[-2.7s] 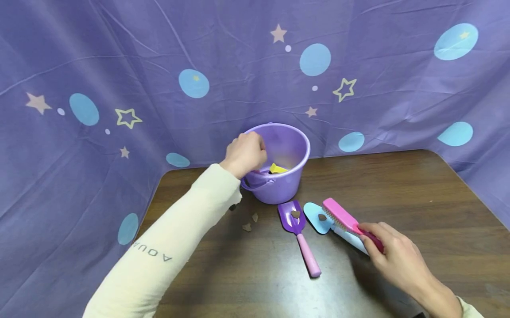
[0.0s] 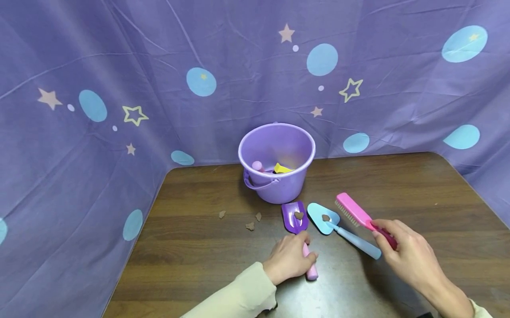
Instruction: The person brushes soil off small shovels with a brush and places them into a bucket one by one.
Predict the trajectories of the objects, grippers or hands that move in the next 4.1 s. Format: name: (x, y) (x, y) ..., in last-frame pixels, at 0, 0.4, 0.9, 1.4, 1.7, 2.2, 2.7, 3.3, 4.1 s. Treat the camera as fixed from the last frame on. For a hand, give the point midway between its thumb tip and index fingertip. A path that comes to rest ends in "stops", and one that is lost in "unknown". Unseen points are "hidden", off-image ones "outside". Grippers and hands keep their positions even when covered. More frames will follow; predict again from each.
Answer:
purple shovel with pink handle: (301, 236) (298, 238) (293, 242) (288, 243) (282, 246) (276, 253) (269, 258) (264, 259) (261, 261)
pink brush: (364, 218) (364, 219) (360, 220) (357, 221) (351, 222) (324, 231) (296, 244) (288, 253) (300, 234)
brown soil clump: (299, 216) (297, 218) (299, 223) (298, 226) (296, 231) (292, 239) hidden hidden hidden
left hand: (307, 249) (301, 253) (290, 257) (283, 252) (275, 254) (267, 262) (259, 267) (254, 268) (250, 272)
right hand: (367, 229) (366, 230) (363, 230) (360, 232) (354, 233) (326, 241) (299, 252) (290, 261) (302, 241)

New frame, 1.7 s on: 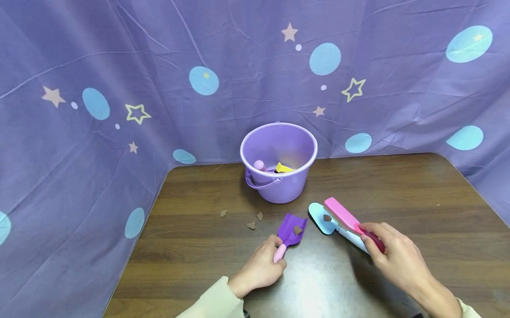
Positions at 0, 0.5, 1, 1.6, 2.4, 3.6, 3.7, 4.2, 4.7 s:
purple shovel with pink handle: (284, 246) (277, 252) (270, 257) (265, 258) (262, 260) (263, 256) (263, 257) (264, 258) (265, 252)
pink brush: (353, 223) (326, 231) (298, 243) (289, 252) (302, 234) (297, 235) (300, 234) (315, 225) (325, 221)
brown soil clump: (297, 231) (293, 239) hidden hidden hidden hidden hidden hidden (290, 238)
left hand: (277, 253) (268, 262) (261, 266) (255, 267) (251, 271) (252, 266) (252, 266) (253, 269) (258, 264)
right hand: (355, 233) (327, 241) (300, 251) (291, 260) (303, 240) (300, 246) (302, 244) (318, 234) (327, 231)

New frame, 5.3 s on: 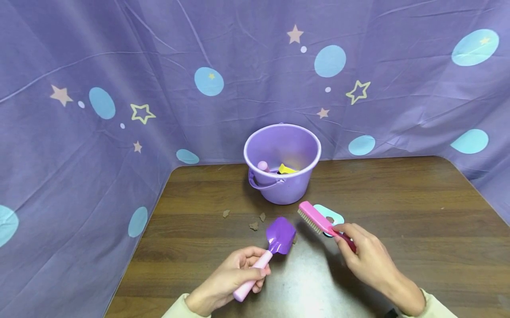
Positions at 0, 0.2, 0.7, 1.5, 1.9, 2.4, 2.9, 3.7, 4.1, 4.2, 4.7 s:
purple shovel with pink handle: (269, 253) (268, 253) (268, 254) (272, 260) (272, 259) (273, 258) (274, 261) (268, 257) (259, 241) (254, 233) (249, 193)
pink brush: (327, 225) (323, 226) (301, 237) (309, 235) (315, 230) (297, 248) (310, 235) (328, 225) (340, 224) (346, 222) (353, 222)
left hand: (264, 267) (261, 266) (263, 267) (266, 274) (266, 274) (268, 272) (268, 276) (263, 269) (250, 246) (243, 238) (236, 200)
right hand: (328, 235) (325, 236) (306, 248) (311, 246) (315, 241) (300, 259) (312, 246) (330, 235) (344, 234) (349, 233) (356, 231)

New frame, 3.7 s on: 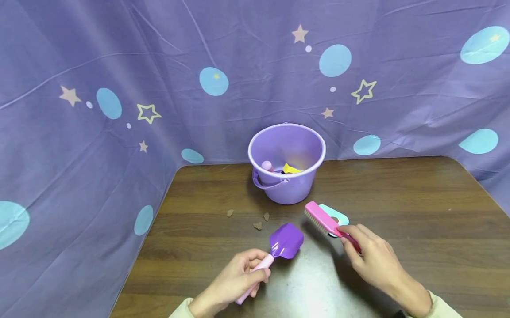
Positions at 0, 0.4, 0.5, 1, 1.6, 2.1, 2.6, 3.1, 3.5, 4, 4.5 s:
purple shovel with pink handle: (272, 257) (262, 241) (258, 232) (253, 193) (265, 155) (271, 148) (280, 157) (288, 164) (294, 169) (284, 168) (284, 168)
pink brush: (332, 225) (344, 224) (350, 223) (358, 222) (358, 224) (358, 225) (356, 227) (359, 227) (361, 227) (369, 225) (381, 220)
left hand: (266, 268) (253, 245) (247, 237) (241, 200) (253, 158) (261, 148) (278, 148) (284, 156) (282, 161) (275, 155) (278, 167)
right hand: (334, 236) (348, 235) (354, 233) (361, 232) (361, 234) (360, 236) (358, 239) (363, 239) (364, 239) (372, 236) (385, 232)

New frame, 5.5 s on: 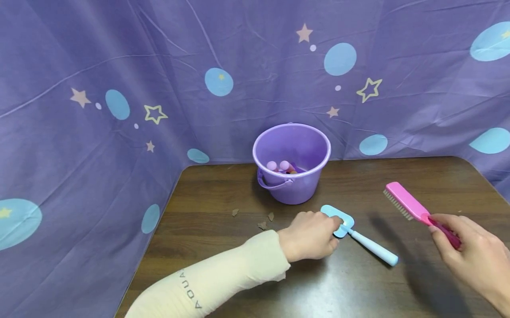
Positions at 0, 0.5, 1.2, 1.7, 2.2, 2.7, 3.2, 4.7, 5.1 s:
light blue trowel: (355, 235) (355, 235) (356, 236) (345, 238) (343, 241) (342, 246) (332, 246) (308, 248) (304, 250)
pink brush: (421, 213) (430, 211) (432, 215) (428, 216) (425, 216) (420, 218) (408, 220) (337, 247) (340, 242)
brown soil clump: (341, 221) (341, 221) (341, 221) (348, 223) (355, 232) (354, 239) (348, 238) hidden hidden
left hand: (328, 236) (354, 249) (366, 248) (351, 253) (336, 250) (333, 251) (323, 251) (299, 254) (295, 255)
right hand: (426, 223) (434, 219) (436, 222) (433, 223) (429, 224) (424, 225) (412, 230) (339, 259) (342, 253)

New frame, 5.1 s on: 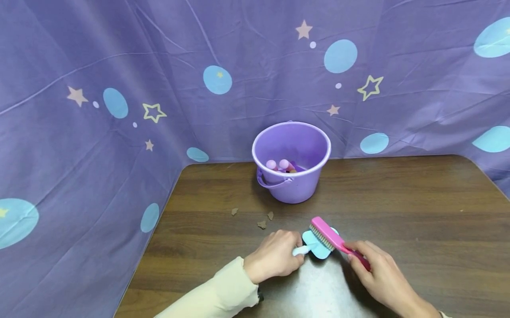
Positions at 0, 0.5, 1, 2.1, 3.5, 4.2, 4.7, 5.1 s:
pink brush: (339, 242) (347, 235) (325, 247) (358, 227) (337, 237) (334, 240) (349, 233) (331, 239)
right hand: (342, 253) (350, 244) (328, 253) (359, 236) (342, 249) (336, 253) (349, 244) (334, 251)

